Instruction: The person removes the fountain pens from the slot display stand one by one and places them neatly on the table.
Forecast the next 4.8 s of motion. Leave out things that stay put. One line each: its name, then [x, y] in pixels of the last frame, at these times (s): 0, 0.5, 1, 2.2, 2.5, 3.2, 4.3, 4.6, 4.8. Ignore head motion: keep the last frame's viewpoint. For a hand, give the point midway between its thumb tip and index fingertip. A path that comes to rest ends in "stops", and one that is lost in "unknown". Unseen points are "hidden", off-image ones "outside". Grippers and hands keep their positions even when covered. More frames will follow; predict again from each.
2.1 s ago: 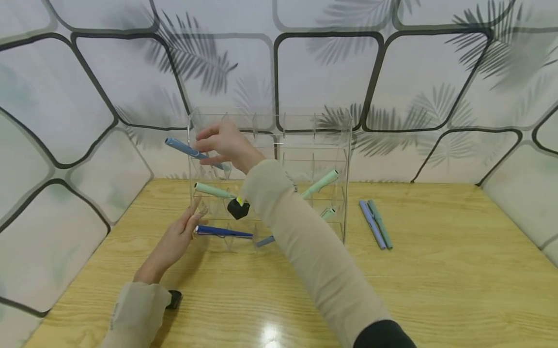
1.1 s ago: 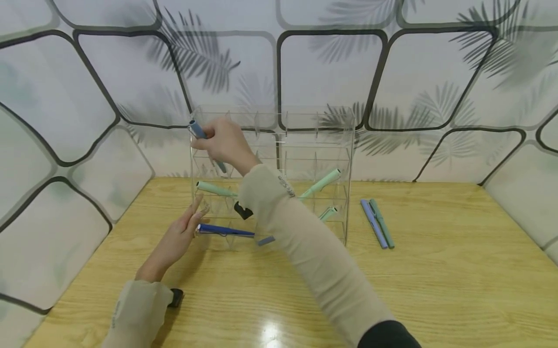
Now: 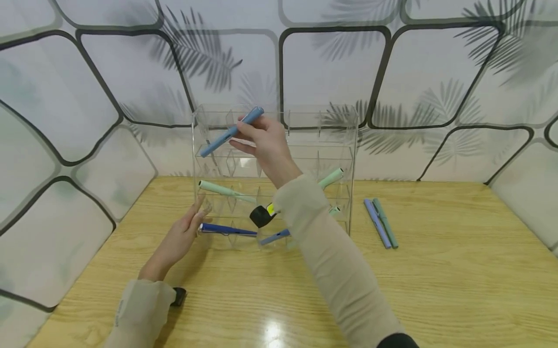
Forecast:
steel-blue fountain pen: [232, 132] [241, 132] [253, 129] [300, 135] [314, 137] [345, 146] [406, 171] [420, 180] [425, 184]
right hand: [236, 122] [250, 122] [265, 118] [312, 125] [325, 128] [360, 136] [417, 163] [431, 171] [432, 173]

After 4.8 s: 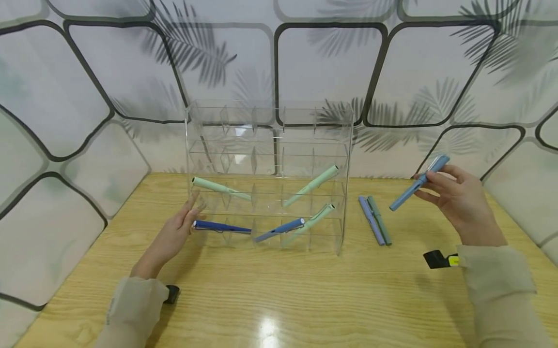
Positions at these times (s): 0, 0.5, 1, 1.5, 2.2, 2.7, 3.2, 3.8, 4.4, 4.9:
steel-blue fountain pen: [419, 183] [420, 195] [406, 209] [394, 218] [387, 219] [383, 220] [376, 220] [377, 225] stops
right hand: [426, 172] [420, 182] [400, 195] [390, 204] [383, 207] [381, 208] [378, 208] [383, 196] [380, 175] [368, 177]

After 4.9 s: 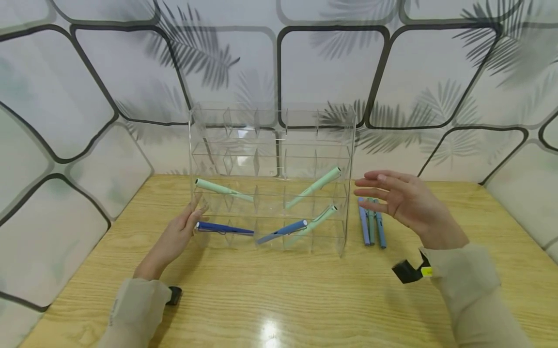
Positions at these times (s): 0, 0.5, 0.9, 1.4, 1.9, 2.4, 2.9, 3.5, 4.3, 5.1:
mint-green fountain pen: [314, 188] [314, 188] [314, 188] [312, 186] [308, 188] [311, 184] [320, 173] [344, 166] [378, 171] [394, 186]
right hand: [370, 178] [348, 180] [351, 189] [329, 179] [318, 182] [322, 172] [337, 160] [363, 149] [393, 152] [405, 164]

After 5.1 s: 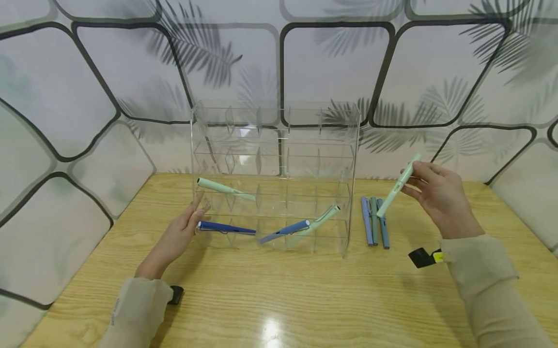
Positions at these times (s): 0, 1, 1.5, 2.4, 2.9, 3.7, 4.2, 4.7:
mint-green fountain pen: [398, 186] [401, 205] [399, 217] [390, 224] stops
right hand: [410, 164] [404, 182] [395, 195] [390, 201] [388, 184] [377, 171] [345, 167] [310, 163]

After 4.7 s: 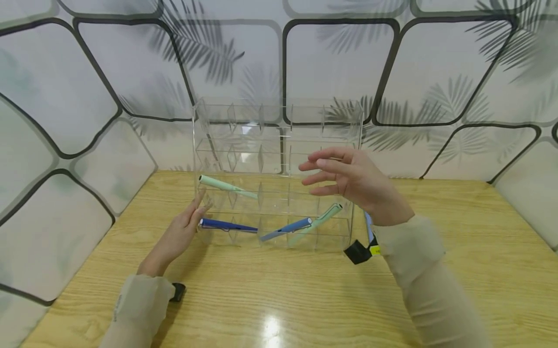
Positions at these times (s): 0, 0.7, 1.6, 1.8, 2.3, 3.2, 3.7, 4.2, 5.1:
mint-green fountain pen: [228, 187] [228, 187] [228, 187] [228, 187] [223, 186] [227, 180] [229, 176] [241, 168] [263, 153]
right hand: [312, 162] [267, 162] [235, 172] [231, 172] [220, 178] [220, 177] [223, 162] [244, 152] [284, 140]

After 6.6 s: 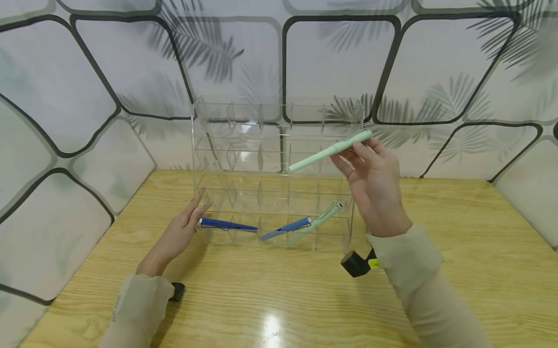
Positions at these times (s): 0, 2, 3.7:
mint-green fountain pen: [330, 151] [414, 189] [402, 221]
right hand: [353, 138] [417, 171] [400, 200]

